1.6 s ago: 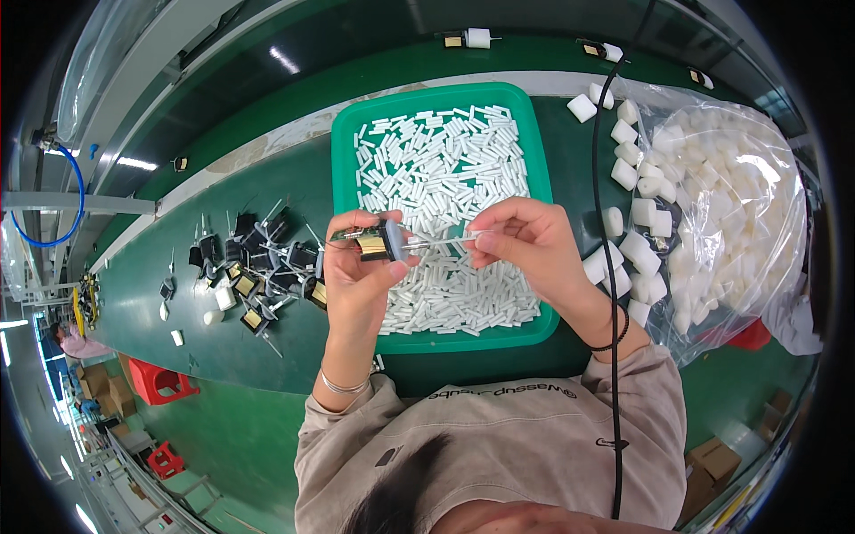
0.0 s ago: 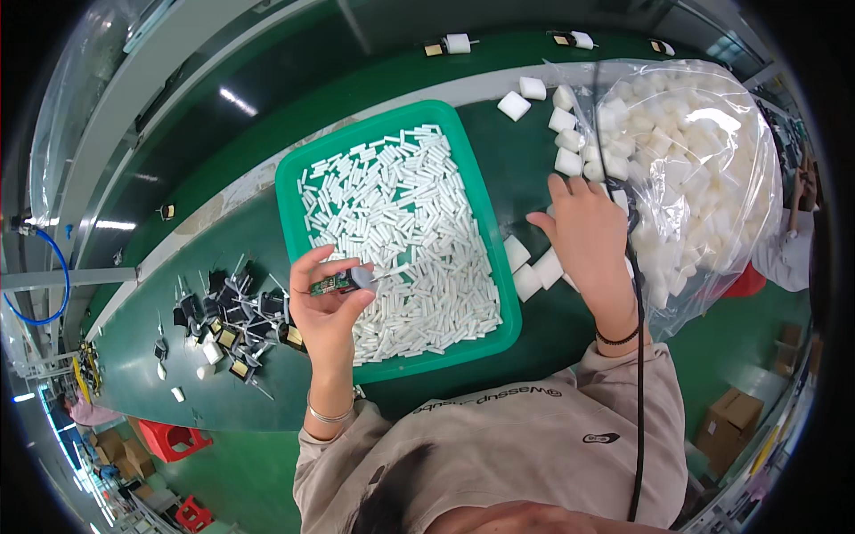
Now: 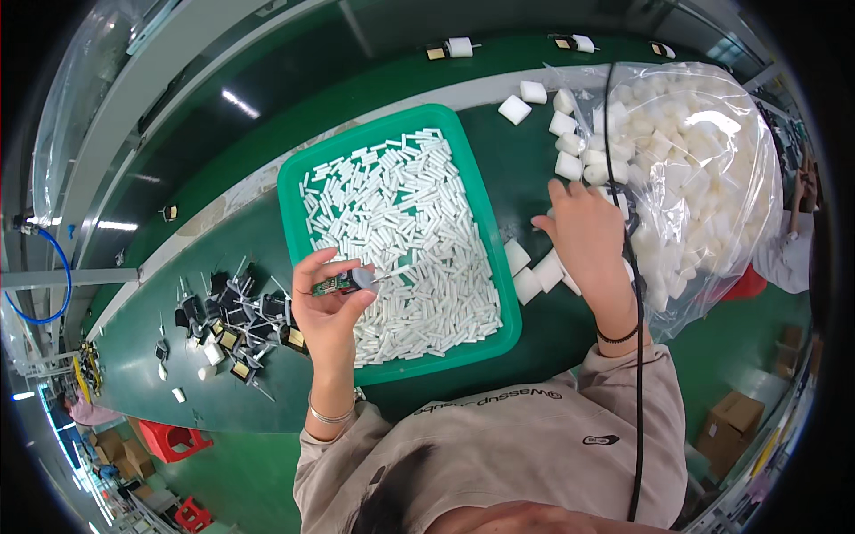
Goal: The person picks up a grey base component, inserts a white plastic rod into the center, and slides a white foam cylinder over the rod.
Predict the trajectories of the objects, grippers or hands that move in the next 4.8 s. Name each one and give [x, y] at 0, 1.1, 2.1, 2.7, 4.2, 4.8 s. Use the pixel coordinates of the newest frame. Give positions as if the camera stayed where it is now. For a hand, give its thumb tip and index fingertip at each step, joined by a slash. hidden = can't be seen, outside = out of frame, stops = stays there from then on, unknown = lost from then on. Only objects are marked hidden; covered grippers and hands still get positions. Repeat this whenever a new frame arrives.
grey and black base component: [345, 280] [356, 289] [302, 120] [447, 69] stops
grey and black base component: hidden hidden hidden [239, 289] [304, 265] [350, 275]
white foam cylinder: hidden [401, 266] [319, 100] [465, 55] stops
left hand: [377, 289]/[331, 247] [386, 296]/[344, 274] [316, 102]/[311, 101] [265, 310]/[265, 288] [322, 278]/[309, 249] [371, 285]/[359, 237]
right hand: [548, 214]/[562, 195] [406, 276]/[398, 246] [416, 278]/[401, 248] [441, 286]/[437, 280] [415, 271]/[405, 252] [421, 268]/[417, 262]

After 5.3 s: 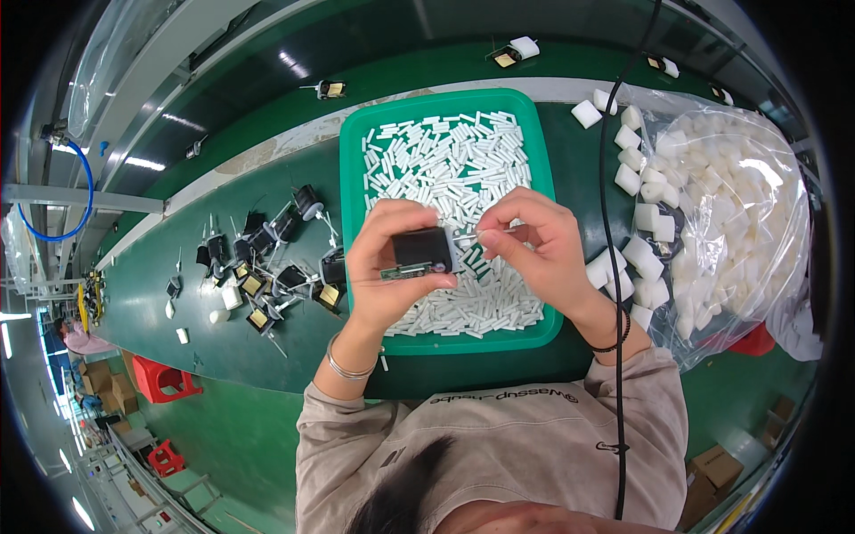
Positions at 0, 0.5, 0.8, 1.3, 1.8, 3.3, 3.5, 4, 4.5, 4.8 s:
grey and black base component: [422, 252] [412, 237] [446, 215] [420, 213] [365, 232] [517, 56] [502, 37] [532, 40] stops
grey and black base component: [331, 89] [331, 89] [331, 89] [331, 89] [331, 89] [331, 89] [379, 72] [457, 52] [343, 211] [368, 233]
white foam cylinder: hidden hidden [652, 212] [574, 167] [459, 220] [548, 71] [523, 47] [553, 45] stops
small white plastic rod: [468, 240] [461, 245] [456, 230] [430, 231] [409, 228] hidden hidden hidden hidden hidden
left hand: [459, 276]/[433, 210] [445, 238]/[435, 219] [450, 239]/[430, 201] [421, 235]/[399, 202] [394, 247]/[367, 216] [518, 82]/[500, 62] [502, 51]/[467, 34] [444, 63]/[444, 43] [372, 212]/[369, 188] [386, 234]/[386, 210]
right hand: [488, 233]/[486, 224] [490, 248]/[482, 240] [523, 212]/[531, 199] [583, 177]/[585, 164] [474, 230]/[473, 204] [542, 148]/[557, 112] [478, 241]/[476, 213] [473, 258]/[479, 249] [474, 228]/[465, 218] [478, 234]/[468, 217]

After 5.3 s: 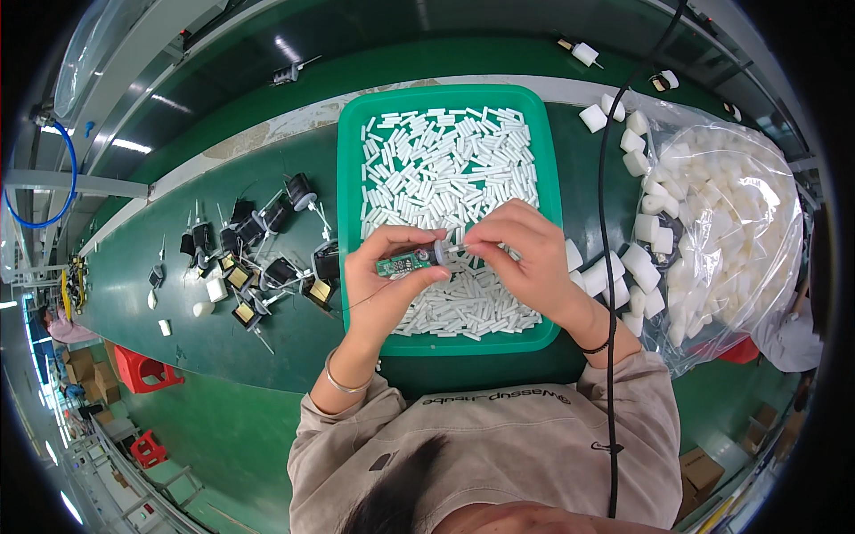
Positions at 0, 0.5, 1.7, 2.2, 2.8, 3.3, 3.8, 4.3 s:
grey and black base component: [412, 259] [409, 250] [379, 265] [396, 252] [400, 241] [366, 235] [382, 235] [399, 256]
white foam cylinder: hidden hidden [502, 237] [458, 243] [460, 221] [461, 210] [461, 218] [457, 240]
small white plastic rod: [460, 248] [447, 256] [430, 260] [450, 273] [430, 233] [387, 225] [406, 228] [435, 246]
left hand: [450, 267]/[430, 234] [437, 265]/[422, 240] [396, 268]/[395, 233] [408, 264]/[424, 241] [383, 237]/[387, 219] [370, 242]/[367, 210] [390, 242]/[383, 215] [417, 269]/[402, 232]
right hand: [476, 243]/[475, 233] [557, 254]/[552, 231] [498, 245]/[498, 212] [468, 256]/[477, 230] [472, 239]/[468, 222] [473, 206]/[485, 177] [475, 226]/[469, 200] [466, 246]/[465, 214]

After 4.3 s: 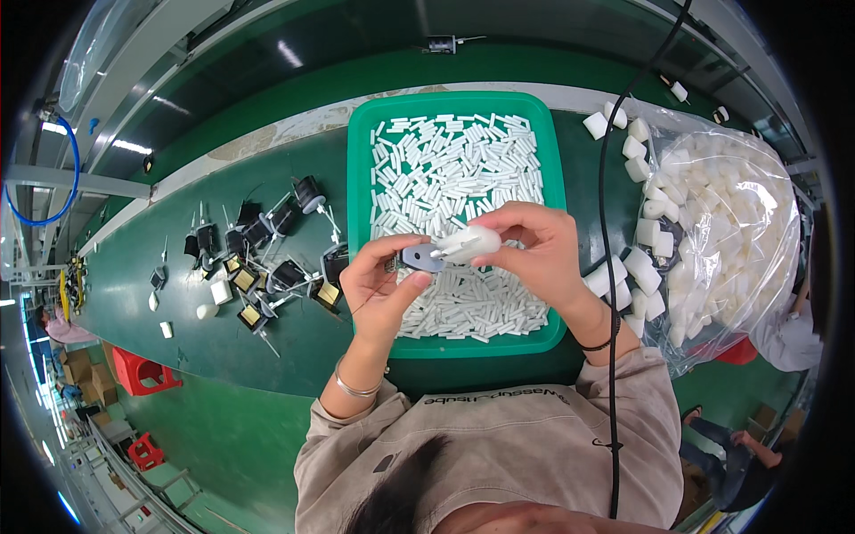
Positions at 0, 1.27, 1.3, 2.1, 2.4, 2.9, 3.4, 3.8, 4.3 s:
grey and black base component: [419, 258] [473, 46] stops
grey and black base component: [441, 45] [441, 45] [441, 45] [424, 142] [407, 259] [426, 273] [443, 270] [430, 272] [422, 267]
white foam cylinder: [472, 243] [498, 43] stops
small white plastic rod: hidden hidden hidden [492, 235] [510, 231] [469, 262] [481, 249] [471, 262] [462, 267]
left hand: [429, 272]/[413, 236] [405, 35]/[382, 25] [409, 23]/[384, 9] [443, 152]/[428, 112] [428, 261]/[414, 233] [450, 282]/[444, 246] [442, 275]/[455, 272] [461, 273]/[442, 240] [451, 277]/[434, 245]
right hand: [476, 249]/[476, 218] [483, 265]/[482, 249] [487, 264]/[485, 251] [499, 243]/[496, 234] [514, 234]/[503, 215] [493, 256]/[489, 244] [496, 244]/[495, 233] [487, 258]/[485, 248] [484, 267]/[478, 257]

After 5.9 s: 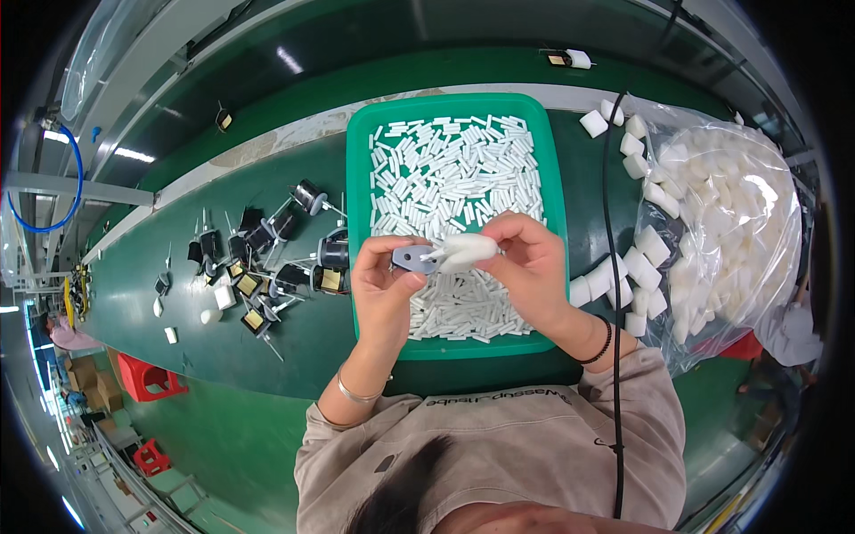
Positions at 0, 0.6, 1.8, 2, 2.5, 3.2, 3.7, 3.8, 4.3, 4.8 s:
grey and black base component: [413, 259] [434, 271] [520, 64] stops
grey and black base component: [310, 198] [310, 198] [278, 192] [292, 189] [429, 263] [445, 265] [436, 281] [434, 277] [437, 249] [421, 233]
white foam cylinder: [468, 250] [479, 252] [544, 61] stops
small white plastic rod: hidden hidden hidden [493, 237] [525, 234] [479, 257] [475, 270] [473, 269] [457, 256] [435, 231]
left hand: [422, 271]/[402, 237] [468, 276]/[449, 235] [298, 199]/[292, 184] [309, 197]/[299, 171] [447, 275]/[430, 239] [471, 291]/[456, 236] [455, 286]/[443, 253] [456, 281]/[445, 251] [446, 264]/[431, 235] [422, 250]/[403, 218]
right hand: [475, 256]/[477, 232] [477, 270]/[481, 228] [479, 254]/[481, 249] [493, 236]/[494, 229] [522, 242]/[518, 219] [497, 251]/[501, 243] [492, 266]/[494, 254] [491, 266]/[493, 254] [595, 171]/[601, 153] [542, 203]/[539, 172]

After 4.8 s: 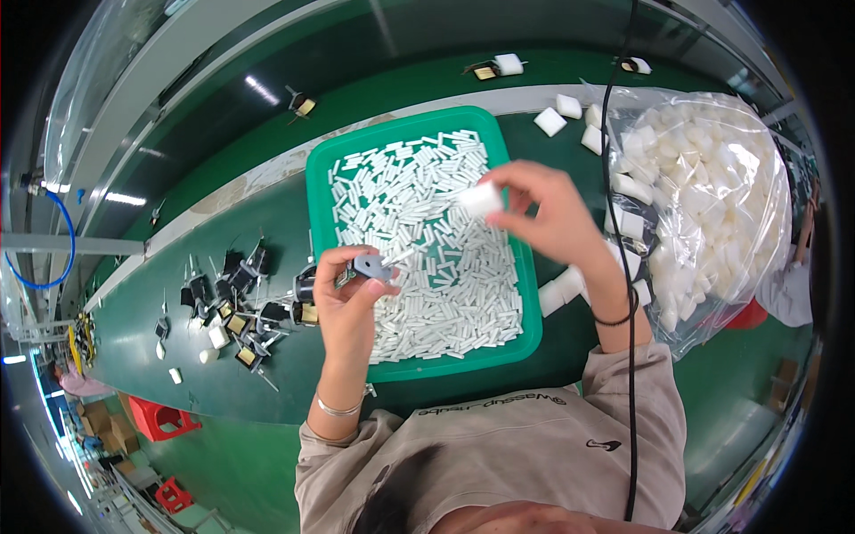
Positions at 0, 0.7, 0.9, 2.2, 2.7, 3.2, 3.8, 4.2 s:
grey and black base component: [365, 270] [363, 285] [366, 293] [447, 71] stops
grey and black base component: [302, 104] [302, 104] [302, 104] hidden [308, 161] [342, 282] [353, 284] [354, 282]
white foam cylinder: [480, 202] [410, 275] [409, 281] [468, 60] stops
small white plastic rod: hidden hidden hidden hidden hidden [448, 276] [443, 264] [440, 257]
left hand: [385, 278]/[364, 248] [404, 289]/[376, 257] [415, 297]/[385, 263] [393, 64]/[373, 63] [333, 157]/[320, 135] [376, 289]/[347, 245] [392, 294]/[360, 265] [391, 287]/[364, 261]
right hand: [501, 214]/[495, 184] [443, 273]/[418, 230] [437, 287]/[418, 242] [454, 281]/[447, 276] [456, 259]/[444, 253] [460, 272]/[450, 263] [447, 268]/[440, 252] [450, 259]/[445, 245]

